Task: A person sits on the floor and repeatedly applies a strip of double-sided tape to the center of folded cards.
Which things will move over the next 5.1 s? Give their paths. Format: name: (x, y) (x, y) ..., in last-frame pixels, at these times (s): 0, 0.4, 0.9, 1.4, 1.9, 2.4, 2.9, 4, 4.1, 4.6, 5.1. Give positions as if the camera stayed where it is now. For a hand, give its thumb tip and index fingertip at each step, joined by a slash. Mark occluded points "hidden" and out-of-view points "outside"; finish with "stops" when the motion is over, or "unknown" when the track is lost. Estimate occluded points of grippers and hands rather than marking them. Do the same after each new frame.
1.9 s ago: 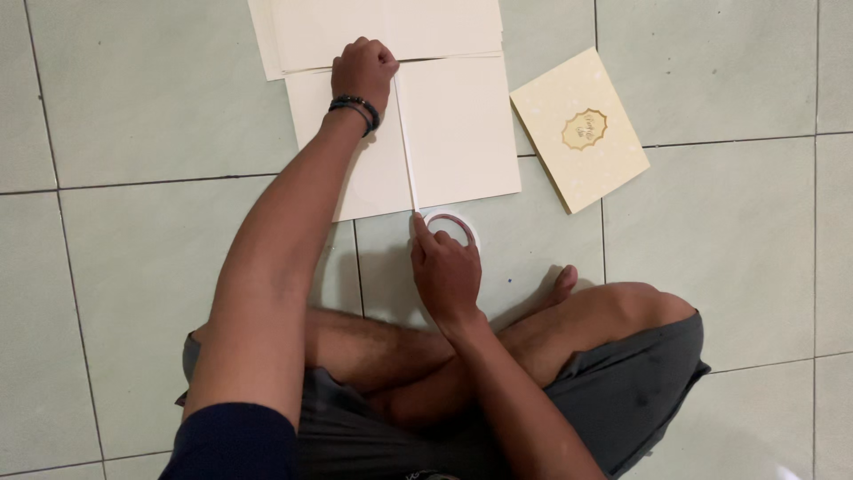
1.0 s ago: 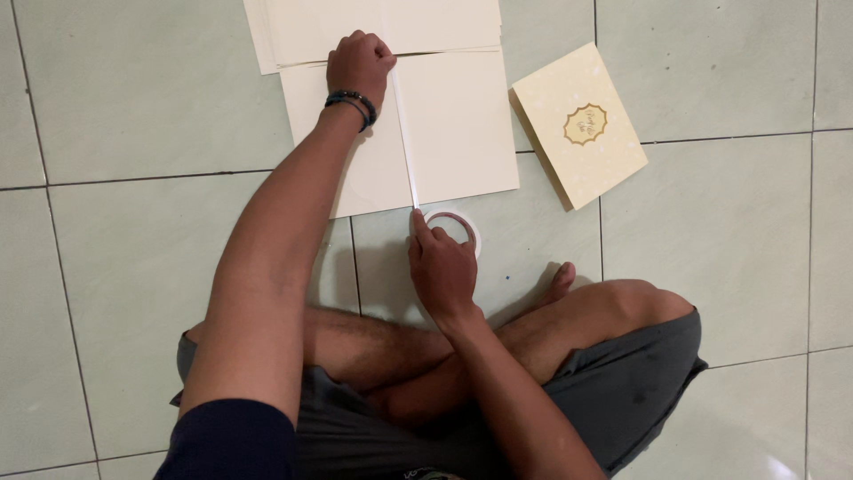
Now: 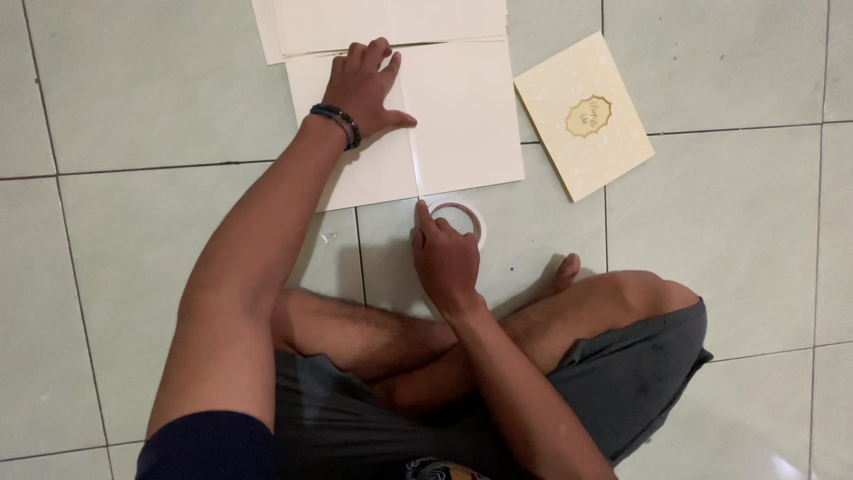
white double-sided tape roll: (456, 227) (454, 228) (454, 228) (452, 229) (450, 231) (439, 235) (414, 256) (406, 251) stops
cream unfolded card: (407, 124) (407, 124) (407, 124) (407, 124) (407, 124) (407, 124) (407, 124) outside outside outside (390, 0)
left hand: (415, 125)/(395, 57) (414, 133)/(394, 59) (414, 133)/(400, 85) (417, 172)/(405, 110) (421, 191)/(406, 105) (424, 191)/(407, 104) (420, 198)/(411, 152) unknown
right hand: (425, 232)/(422, 205) (424, 231)/(421, 204) (425, 232)/(421, 205) (424, 234)/(420, 205) (419, 234)/(419, 206) (409, 233)/(404, 218) (383, 271)/(379, 261) (373, 268)/(363, 250) stops

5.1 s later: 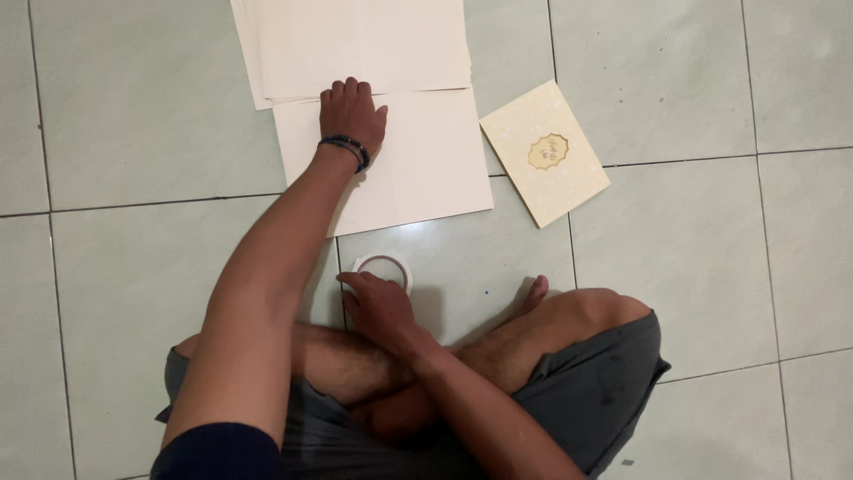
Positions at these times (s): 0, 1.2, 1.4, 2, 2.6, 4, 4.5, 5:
white double-sided tape roll: (381, 277) (402, 247) (403, 247) (437, 258) stops
left hand: (384, 108)/(365, 99) (388, 209)/(386, 203) (391, 209)/(390, 202) (366, 116)/(373, 121) (366, 112)/(373, 113) (378, 127)/(372, 124) (392, 169)/(373, 112) (392, 170)/(378, 134)
right hand: (350, 297)/(341, 279) (395, 255)/(403, 224) (397, 253)/(405, 224) (417, 265)/(406, 244) (413, 267)/(405, 243) stops

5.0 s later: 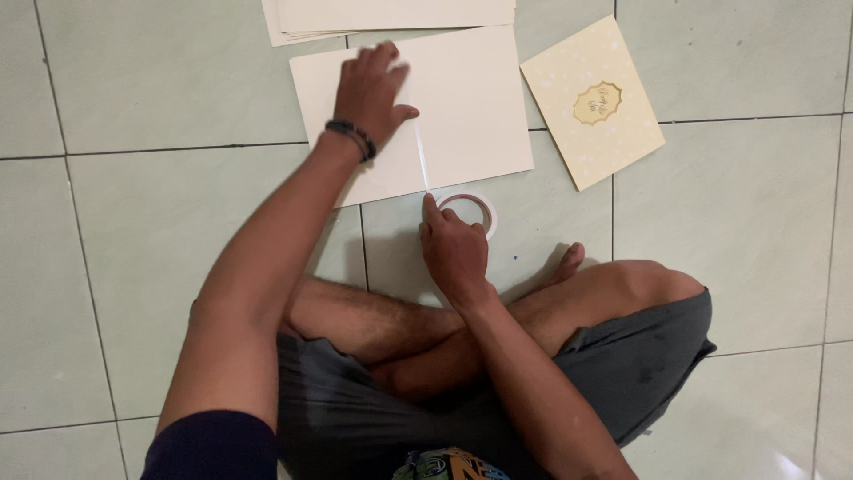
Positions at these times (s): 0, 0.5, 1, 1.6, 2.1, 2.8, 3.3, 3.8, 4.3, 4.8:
white double-sided tape roll: (465, 217) (465, 220) (460, 223) (449, 229) (404, 253) (404, 252) (403, 249) (410, 231) (427, 191) (424, 192)
cream unfolded card: (412, 115) (412, 115) (412, 115) (412, 115) (412, 115) (412, 98) outside outside stops
left hand: (419, 116)/(404, 73) (424, 171)/(410, 92) (428, 187)/(410, 87) (429, 187)/(410, 88) (420, 180)/(416, 138) (411, 145)/(413, 139) outside (388, 54)/(394, 42) (405, 145)/(406, 143) (411, 149)/(415, 142)
right hand: (436, 225)/(431, 198) (435, 228)/(432, 198) (429, 229)/(425, 205) (417, 226)/(411, 217) (377, 275)/(371, 266) (375, 271)/(367, 258) (372, 270)/(364, 257) (381, 249)/(374, 212) (424, 207)/(428, 173) (424, 207)/(426, 176)

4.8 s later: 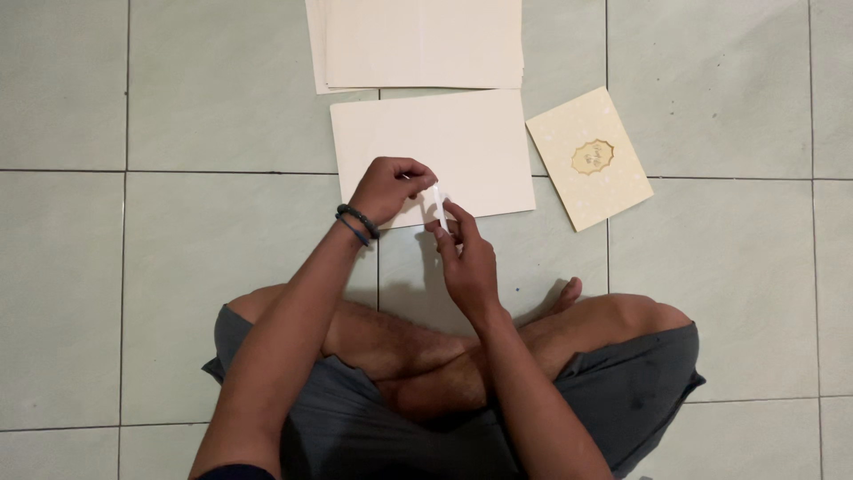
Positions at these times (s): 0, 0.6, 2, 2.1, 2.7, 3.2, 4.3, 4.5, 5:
white double-sided tape roll: (443, 217) (468, 235) (475, 247) (475, 246) (475, 247) (475, 246) (472, 249) (472, 251) (451, 266)
left hand: (432, 182)/(435, 177) (429, 123)/(425, 126) (418, 97)/(421, 102) (422, 99)/(423, 91) (438, 143)/(427, 104) (438, 165)/(426, 103) (443, 217)/(433, 150) stops
right hand: (441, 230)/(445, 204) (447, 235)/(445, 212) (450, 250)/(445, 224) (449, 251)/(445, 225) (447, 251)/(443, 225) (447, 250)/(444, 225) (442, 253)/(437, 230) (441, 256)/(434, 236) (420, 271)/(410, 255)

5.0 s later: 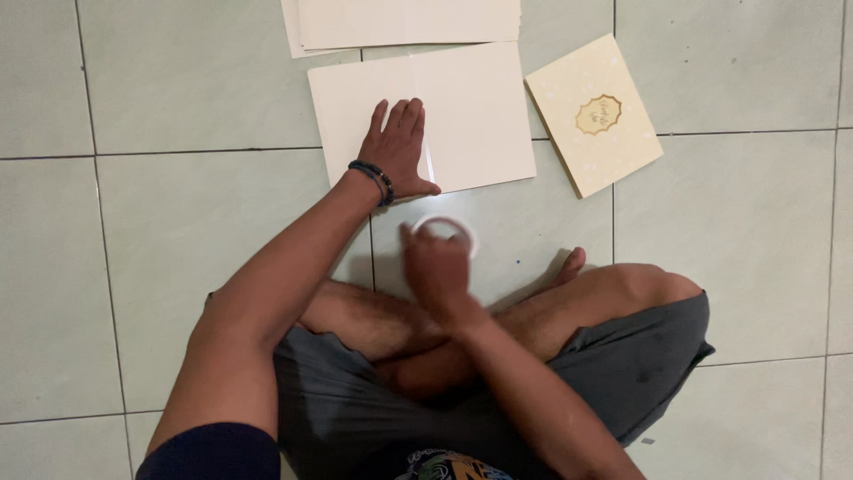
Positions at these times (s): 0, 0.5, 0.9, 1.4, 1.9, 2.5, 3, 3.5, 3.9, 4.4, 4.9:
white double-sided tape roll: (445, 240) (427, 244) (423, 245) (422, 242) (421, 237) (435, 183) (438, 185) (443, 163) (462, 176) (462, 198) (459, 204)
cream unfolded card: (424, 121) (424, 121) (426, 88) (415, 26) outside (398, 2) stops
left hand: (440, 193)/(421, 114) (430, 208)/(431, 149) (415, 116)/(412, 117) unknown
right hand: (413, 247)/(402, 230) (398, 263)/(392, 250) (392, 258)/(386, 249) (393, 254)/(389, 254) (391, 249)/(377, 232) (437, 200)/(447, 163) (435, 195)/(443, 162) (439, 168)/(447, 139) (453, 177)/(449, 147) (445, 198)/(440, 172) (440, 201)/(435, 176)

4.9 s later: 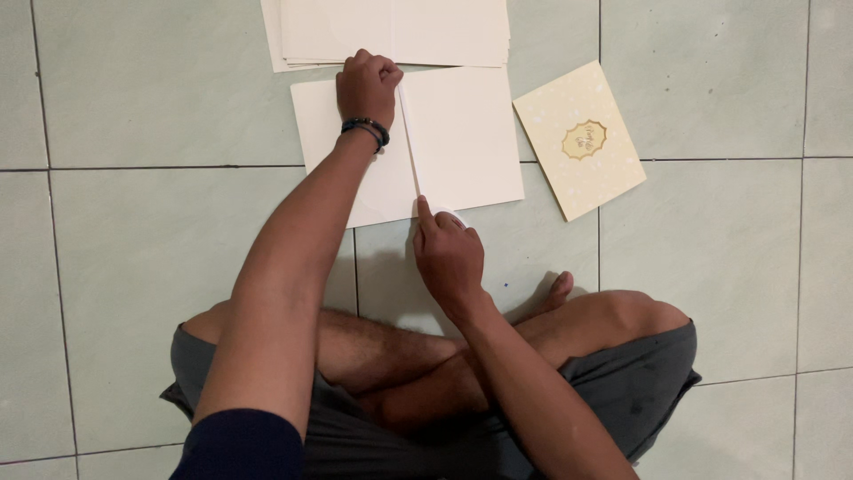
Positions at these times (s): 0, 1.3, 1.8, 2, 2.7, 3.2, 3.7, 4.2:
white double-sided tape roll: (446, 228) (451, 233) (453, 232) (454, 232) (453, 230) (452, 231) (449, 235) (451, 246)
left hand: (387, 75)/(394, 80) (393, 74)/(396, 78) (391, 73)/(395, 79) (390, 73)/(394, 78) (396, 75)/(395, 66) (410, 120)/(399, 89) (419, 195)/(414, 157) (427, 214)/(415, 157)
right hand: (426, 225)/(422, 199) (420, 227)/(418, 199) (421, 229)/(420, 200) (423, 230)/(421, 203) (421, 233)/(420, 203) (418, 233)/(419, 203) (415, 247)/(416, 208) (423, 267)/(411, 245)

